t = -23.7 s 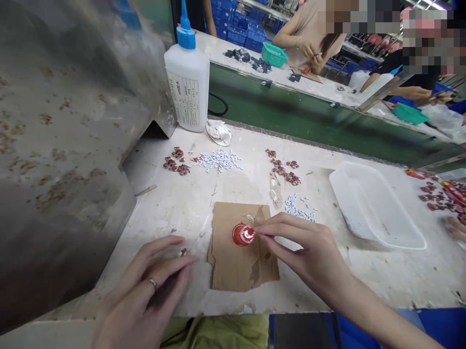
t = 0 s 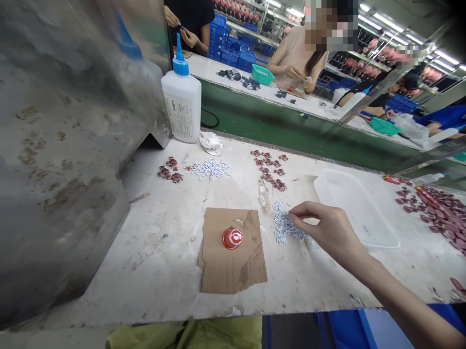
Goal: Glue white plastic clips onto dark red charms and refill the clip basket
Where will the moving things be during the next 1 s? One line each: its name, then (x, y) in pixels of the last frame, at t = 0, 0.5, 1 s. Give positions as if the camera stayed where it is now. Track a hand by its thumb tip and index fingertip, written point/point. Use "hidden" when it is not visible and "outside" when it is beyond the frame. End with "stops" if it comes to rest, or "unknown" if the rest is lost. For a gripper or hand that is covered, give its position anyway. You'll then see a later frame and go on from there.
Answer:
small white plastic clip: (287, 214) (266, 223) (262, 225)
right hand: (292, 216)/(291, 219) (273, 225)/(267, 226) (269, 225)/(265, 227)

